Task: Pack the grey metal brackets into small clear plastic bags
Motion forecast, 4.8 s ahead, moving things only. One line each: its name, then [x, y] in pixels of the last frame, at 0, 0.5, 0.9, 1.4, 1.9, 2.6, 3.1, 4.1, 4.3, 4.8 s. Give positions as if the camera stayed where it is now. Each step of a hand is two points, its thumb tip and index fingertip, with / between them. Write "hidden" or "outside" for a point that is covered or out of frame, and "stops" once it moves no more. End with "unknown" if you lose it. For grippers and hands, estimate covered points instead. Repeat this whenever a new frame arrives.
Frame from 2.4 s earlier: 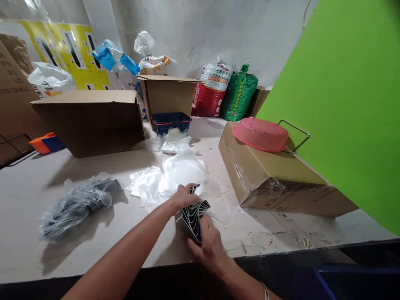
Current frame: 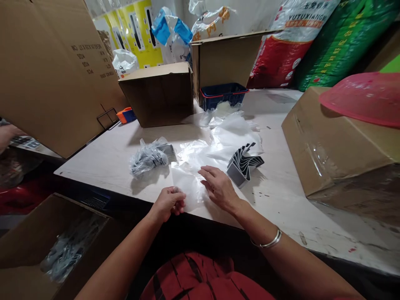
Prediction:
small clear plastic bag: [187, 182] [174, 168] [185, 181] [185, 184] [192, 183] [190, 181] [199, 180] [204, 181] [205, 177] [211, 182]
grey metal bracket: hidden hidden hidden hidden hidden hidden hidden [251, 204] [230, 214] [234, 207]
left hand: [187, 195]/[183, 197] [157, 164]/[163, 170] [189, 194]/[182, 193] [180, 182]/[173, 186] [186, 182]/[177, 182] [192, 191]/[189, 191] [183, 186]/[186, 184] [195, 190]/[195, 193] [203, 191]/[202, 196] [215, 197]/[212, 203]
right hand: [203, 182]/[195, 174] [182, 171]/[185, 174] [189, 160]/[193, 164] [189, 192]/[193, 185] [196, 192]/[200, 191] [198, 183]/[200, 185] [211, 187]/[210, 185] [259, 213]/[262, 203] [243, 224]/[242, 215] [248, 219]/[238, 210]

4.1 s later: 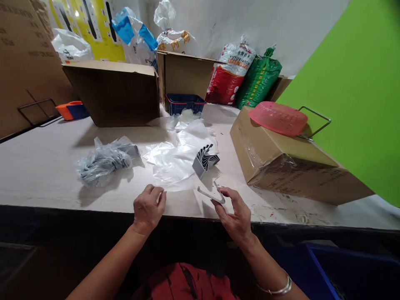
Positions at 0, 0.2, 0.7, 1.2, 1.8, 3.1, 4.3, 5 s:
small clear plastic bag: [171, 181] [172, 177] [179, 180] [180, 182] [173, 189] [180, 191] [173, 207] [168, 194]
grey metal bracket: [211, 194] [195, 204] [199, 199] [188, 184] [171, 189] [182, 190] [174, 206] [168, 193]
left hand: [162, 191]/[163, 194] [171, 190]/[169, 196] [182, 193]/[179, 200] [188, 198]/[186, 205] [170, 199]/[160, 201] [171, 193]/[167, 200] [172, 195]/[173, 200] [165, 201]/[163, 187]
right hand: [218, 200]/[219, 191] [206, 211]/[205, 202] [210, 207]/[202, 200] [187, 200]/[182, 192] [182, 195]/[186, 190] [188, 198]/[183, 194] [184, 209]/[176, 213] [176, 196]/[174, 200]

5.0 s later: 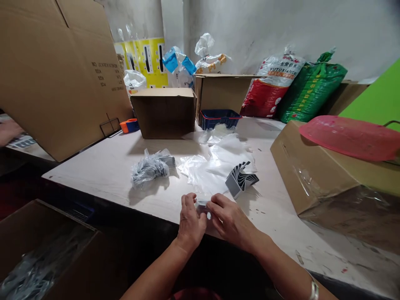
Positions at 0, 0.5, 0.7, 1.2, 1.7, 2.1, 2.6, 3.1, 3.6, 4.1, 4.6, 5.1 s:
bundle of bagged grey brackets: [152, 167] [152, 167] [152, 167] [158, 167] [149, 168] [147, 168] [144, 164] [145, 166] [146, 165] [144, 166] stops
small clear plastic bag: [202, 207] [206, 212] [206, 214] [178, 159] hidden hidden hidden hidden hidden hidden hidden hidden
grey metal bracket: [202, 206] [205, 208] [203, 207] [179, 161] hidden hidden hidden hidden hidden hidden hidden hidden
left hand: [199, 214]/[198, 199] [210, 218]/[200, 198] [202, 209]/[194, 184] [162, 157]/[161, 156] [151, 157]/[149, 157] [151, 154]/[149, 153] [139, 170]/[130, 159] [134, 180]/[132, 168] [134, 179]/[132, 168] [136, 181]/[122, 170] [136, 182]/[124, 171] [137, 177]/[110, 165]
right hand: [212, 212]/[209, 215] [208, 208]/[207, 214] [209, 206]/[210, 212] [180, 169]/[178, 167] [162, 169]/[159, 168] [161, 169]/[161, 167] [157, 167]/[159, 157] [156, 168]/[156, 158] [155, 169]/[155, 161] [151, 171]/[155, 160] [148, 175]/[155, 161] [164, 185]/[167, 167]

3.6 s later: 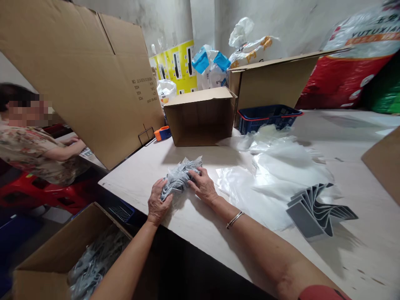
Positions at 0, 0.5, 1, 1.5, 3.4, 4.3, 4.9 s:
small clear plastic bag: hidden hidden hidden hidden [225, 192] [209, 224] [206, 228]
left hand: [169, 193]/[167, 181] [171, 195]/[157, 181] [171, 195]/[159, 183] [172, 191]/[147, 177] [207, 194]/[205, 197] [192, 228]/[182, 224] [212, 256]/[192, 247]
right hand: [189, 181]/[189, 172] [186, 185]/[189, 171] [183, 188]/[189, 172] [203, 208]/[206, 185] [246, 216]/[241, 210] [218, 261]/[215, 231] [215, 263]/[207, 242]

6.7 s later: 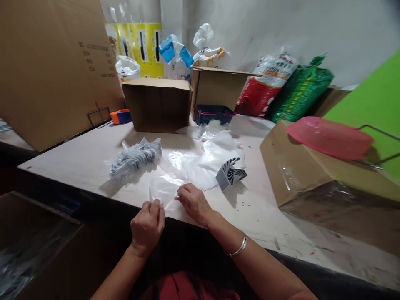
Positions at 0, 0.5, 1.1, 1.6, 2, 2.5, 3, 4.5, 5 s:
small clear plastic bag: [167, 193] [182, 192] [183, 194] [183, 196] [189, 203] [190, 202] [182, 194] [177, 195] [179, 200]
grey metal bracket: hidden hidden [225, 194] [212, 209] [199, 218] [194, 202] [180, 193] stops
left hand: [162, 206]/[160, 204] [173, 195]/[173, 199] [174, 196]/[174, 199] [177, 196]/[175, 203] [182, 202]/[183, 208] [191, 206]/[187, 211] [176, 201]/[172, 206] [165, 181]/[163, 184] [174, 207]/[183, 206]
right hand: [177, 194]/[179, 199] [229, 184]/[232, 180] [230, 201]/[236, 189] [222, 206]/[218, 206] [204, 212]/[202, 214] [196, 196]/[194, 192] [194, 202]/[198, 203] [191, 186]/[195, 192] [181, 201]/[176, 203]

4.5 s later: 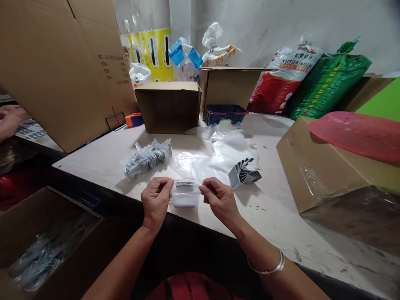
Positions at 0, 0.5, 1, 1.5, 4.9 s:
bundle of bagged grey brackets: [148, 158] [148, 158] [148, 158] [144, 156] [36, 241]
small clear plastic bag: [186, 194] [187, 199] [182, 193] [173, 146] hidden
grey metal bracket: [185, 194] [187, 195] [183, 194] [176, 146] hidden
left hand: [174, 180]/[172, 183] [182, 206]/[191, 205] [185, 202]/[187, 198] [140, 168]/[123, 154] [41, 256]/[18, 256]
right hand: [200, 185]/[203, 191] [189, 200]/[185, 202] [191, 194]/[188, 197] [177, 147]/[177, 145] unknown

